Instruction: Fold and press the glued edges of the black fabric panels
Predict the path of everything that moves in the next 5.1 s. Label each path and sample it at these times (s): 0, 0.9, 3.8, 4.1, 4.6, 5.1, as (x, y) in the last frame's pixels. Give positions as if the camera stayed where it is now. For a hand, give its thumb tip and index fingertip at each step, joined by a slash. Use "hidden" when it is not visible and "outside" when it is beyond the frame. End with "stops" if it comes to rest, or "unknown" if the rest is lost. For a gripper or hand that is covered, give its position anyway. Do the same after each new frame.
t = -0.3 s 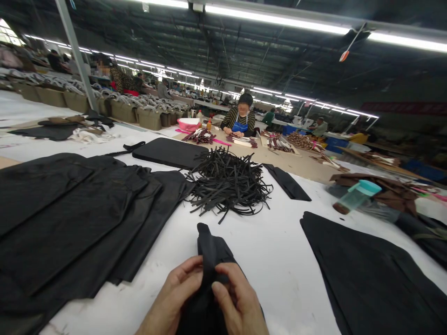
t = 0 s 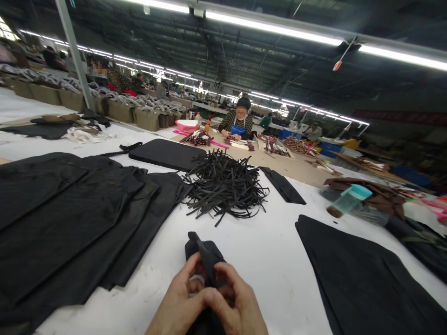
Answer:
black fabric panel with glued slit: (205, 277) (221, 292) (186, 282) (186, 282) (202, 307) outside
left hand: (218, 288)/(213, 255) (217, 318)/(220, 298) unknown
right hand: (208, 284)/(210, 271) (250, 259)/(237, 265) unknown

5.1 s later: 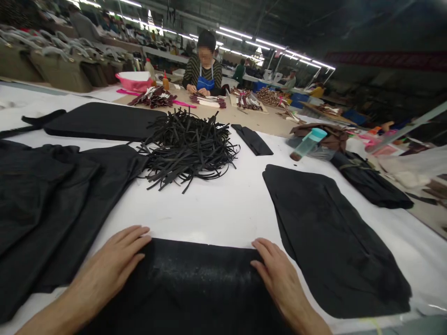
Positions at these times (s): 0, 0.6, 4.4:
black fabric panel with glued slit: (196, 290) (179, 291) (201, 254)
left hand: (141, 258)/(151, 245) (124, 247)/(125, 255) unknown
right hand: (258, 261)/(251, 247) (233, 238)/(230, 243) (263, 261)/(247, 236)

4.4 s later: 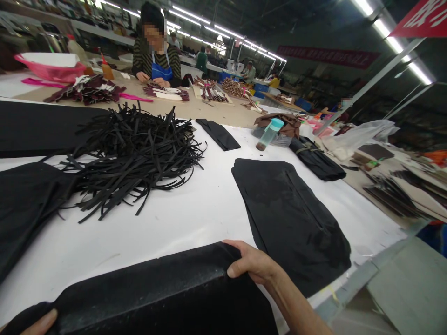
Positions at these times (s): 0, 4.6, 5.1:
black fabric panel with glued slit: (157, 300) (141, 318) (136, 310)
right hand: (233, 281)/(215, 253) (219, 266)/(220, 275) unknown

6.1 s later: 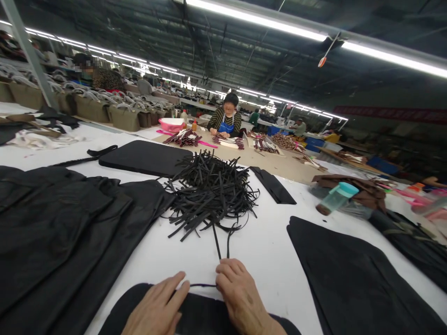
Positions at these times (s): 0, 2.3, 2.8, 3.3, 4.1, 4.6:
black fabric panel with glued slit: (199, 316) outside outside outside outside outside
thin black strip: (218, 256) outside outside outside outside outside
right hand: (224, 283)/(217, 290) outside outside outside unknown

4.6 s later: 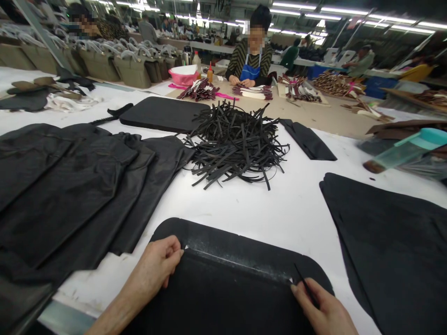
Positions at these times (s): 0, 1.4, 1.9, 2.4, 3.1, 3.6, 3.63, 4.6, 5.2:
black fabric panel with glued slit: (230, 288) (222, 282) (227, 293) (226, 292) (226, 292) (226, 292) (226, 292) (229, 295) (228, 291)
thin black strip: (307, 287) outside outside outside outside outside outside hidden hidden
right hand: (291, 284)/(300, 302) (299, 286)/(309, 307) (299, 288)/(306, 302) (277, 306)/(259, 279) (268, 303)/(257, 277) (313, 331)/(281, 288) (313, 331)/(280, 288) (251, 331)/(229, 318) (291, 286)/(297, 310)

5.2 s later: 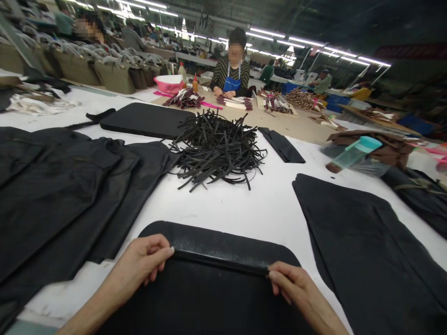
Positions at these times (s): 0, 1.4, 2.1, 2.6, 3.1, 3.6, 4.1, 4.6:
black fabric panel with glued slit: (213, 284) (216, 279) (217, 284) (211, 281) (210, 273) (214, 277) stops
left hand: (176, 248)/(168, 259) (171, 238)/(168, 246) (167, 260)/(192, 246) (177, 259)/(211, 247) (186, 267)/(209, 252) (199, 268)/(216, 253) (214, 261)/(246, 256) (212, 260)/(250, 256)
right hand: (267, 271)/(274, 292) (267, 258)/(274, 273) (268, 259)/(277, 272) (270, 258)/(275, 272) (274, 260)/(276, 272) (272, 258)/(277, 272) (274, 260)/(274, 266) (274, 270)/(264, 263)

